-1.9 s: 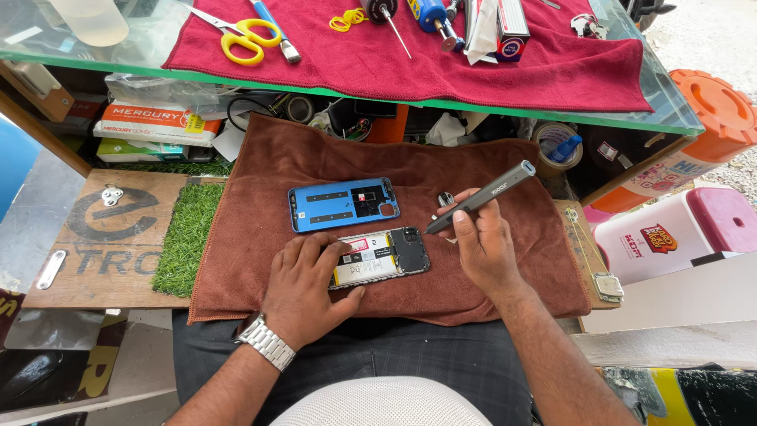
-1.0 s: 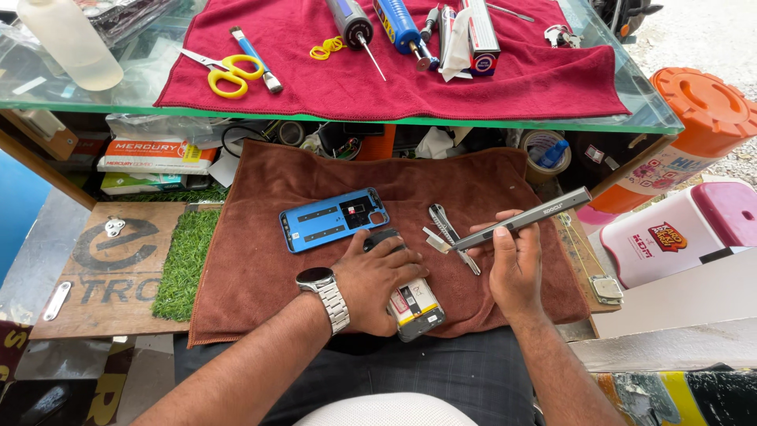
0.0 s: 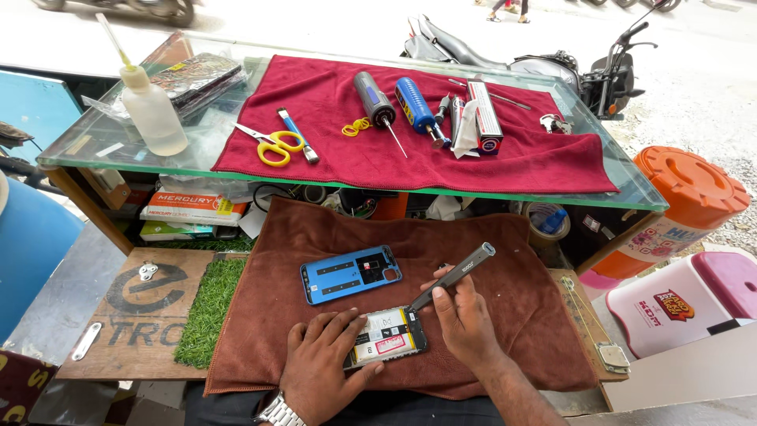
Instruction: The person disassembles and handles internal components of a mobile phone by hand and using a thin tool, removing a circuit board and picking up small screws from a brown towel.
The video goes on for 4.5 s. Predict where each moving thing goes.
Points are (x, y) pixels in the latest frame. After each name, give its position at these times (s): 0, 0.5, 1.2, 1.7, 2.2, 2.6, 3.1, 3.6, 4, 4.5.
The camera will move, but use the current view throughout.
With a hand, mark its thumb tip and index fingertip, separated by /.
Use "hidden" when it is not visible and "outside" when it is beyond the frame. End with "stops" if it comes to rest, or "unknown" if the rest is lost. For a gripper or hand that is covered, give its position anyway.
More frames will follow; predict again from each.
opened phone with exposed battery: (376, 337) (377, 338) (376, 328) (380, 327) (358, 334) (358, 334) (358, 334) (358, 334) (368, 332) (375, 331)
gray pen-style screwdriver: (452, 277) (451, 278) (447, 273) (444, 270) (452, 263) (457, 268) (463, 275) (458, 256) (447, 259) (433, 264)
left hand: (380, 368)/(359, 316) (382, 363)/(359, 310) (388, 360)/(368, 314) (391, 360)/(370, 316) (463, 386)/(446, 299) (579, 401)/(571, 281) outside/(561, 303) (546, 397)/(549, 288) (487, 366)/(484, 265) (372, 357)/(352, 313)
right hand: (439, 289)/(436, 274) (437, 289)/(436, 273) (432, 286)/(431, 271) (427, 287)/(426, 270) (428, 288)/(429, 271) (424, 295)/(427, 277) (418, 291)/(421, 274) (426, 289)/(428, 271) (423, 290)/(424, 273) (419, 286)/(421, 274)

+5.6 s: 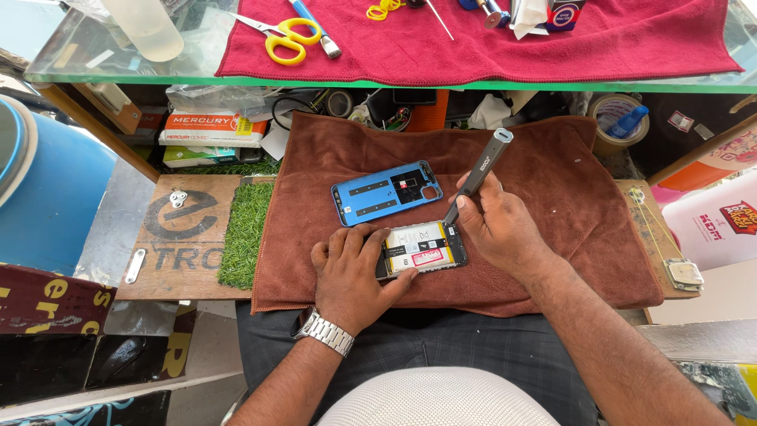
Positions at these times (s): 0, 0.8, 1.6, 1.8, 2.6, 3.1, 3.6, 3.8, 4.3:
gray pen-style screwdriver: (478, 175) (479, 181) (478, 182) (480, 181) (521, 209) (517, 217) (514, 221) stops
right hand: (460, 200)/(462, 185) (461, 203)/(462, 189) (460, 203)/(461, 190) (464, 205)/(463, 191) (500, 228)/(495, 214) (493, 238)/(490, 223) (490, 244)/(487, 227) stops

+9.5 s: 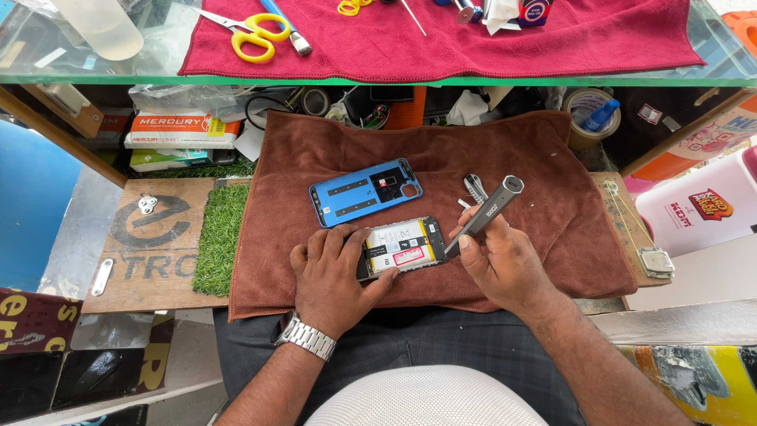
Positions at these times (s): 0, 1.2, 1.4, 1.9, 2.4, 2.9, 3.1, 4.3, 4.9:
gray pen-style screwdriver: (485, 214) (494, 195) stops
left hand: (393, 273)/(362, 233) (393, 274)/(364, 231) (392, 273)/(363, 230) (392, 273)/(364, 231) (388, 275)/(362, 231) (392, 275)/(363, 231) (393, 274)/(362, 233) (379, 290)/(354, 214) (376, 285)/(356, 216)
right hand: (465, 239)/(462, 226) (455, 264)/(446, 256) (453, 263)/(458, 263) (448, 271)/(458, 270) (397, 203)/(398, 197) (437, 235)/(428, 224) (438, 235)/(428, 226) (436, 235)/(438, 231) (439, 240)/(444, 239)

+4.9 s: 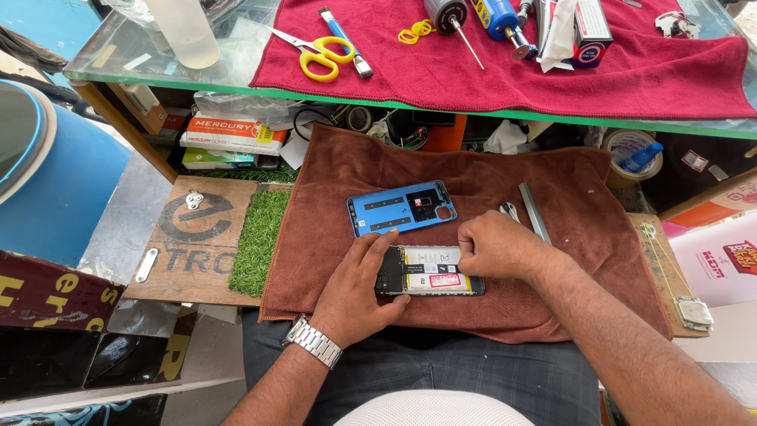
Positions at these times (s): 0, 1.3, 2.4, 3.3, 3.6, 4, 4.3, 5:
gray pen-style screwdriver: (537, 221) (537, 221) (581, 215) (539, 202) (539, 202) (515, 211) stops
left hand: (405, 300)/(393, 229) (425, 304)/(404, 258) stops
right hand: (469, 262)/(475, 261) (473, 261)/(476, 259) (569, 234)/(550, 212) (508, 227)/(522, 200) (510, 226)/(525, 200) (489, 239)/(497, 213) stops

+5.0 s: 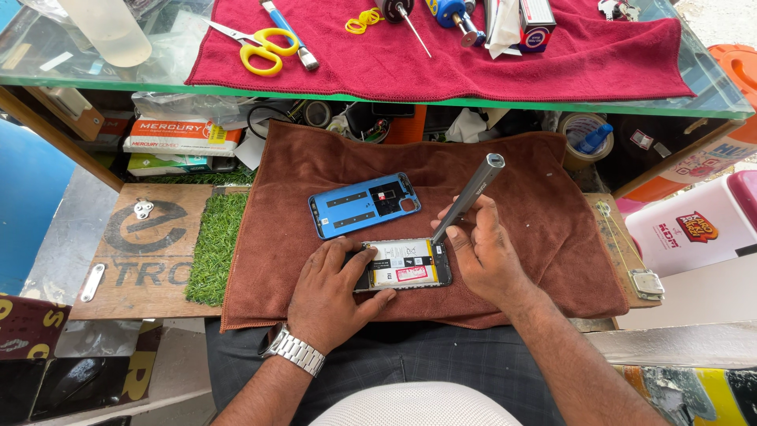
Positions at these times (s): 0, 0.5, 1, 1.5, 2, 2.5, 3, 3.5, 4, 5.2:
opened phone with exposed battery: (400, 264) (400, 265) (400, 264) (399, 264) (399, 264) (397, 264) (398, 265) (398, 265) (394, 265) (389, 282)
gray pen-style screwdriver: (468, 198) (468, 196) (464, 199) (465, 198) (477, 193) (510, 216) stops
left hand: (392, 295)/(369, 249) (393, 294)/(369, 250) (392, 295)/(369, 249) (392, 295)/(369, 250) (393, 294)/(369, 251) (392, 295)/(368, 249) (391, 295)/(369, 250) (392, 296)/(369, 251) (355, 285)/(344, 231) (402, 321)/(367, 255)
right hand: (453, 228)/(455, 204) (452, 220)/(454, 207) (450, 222)/(451, 210) (452, 222)/(450, 209) (459, 217)/(460, 205) (502, 224)/(518, 207) (435, 248)/(437, 244) (423, 239)/(432, 239) (397, 242)/(398, 218) (439, 255)/(429, 230)

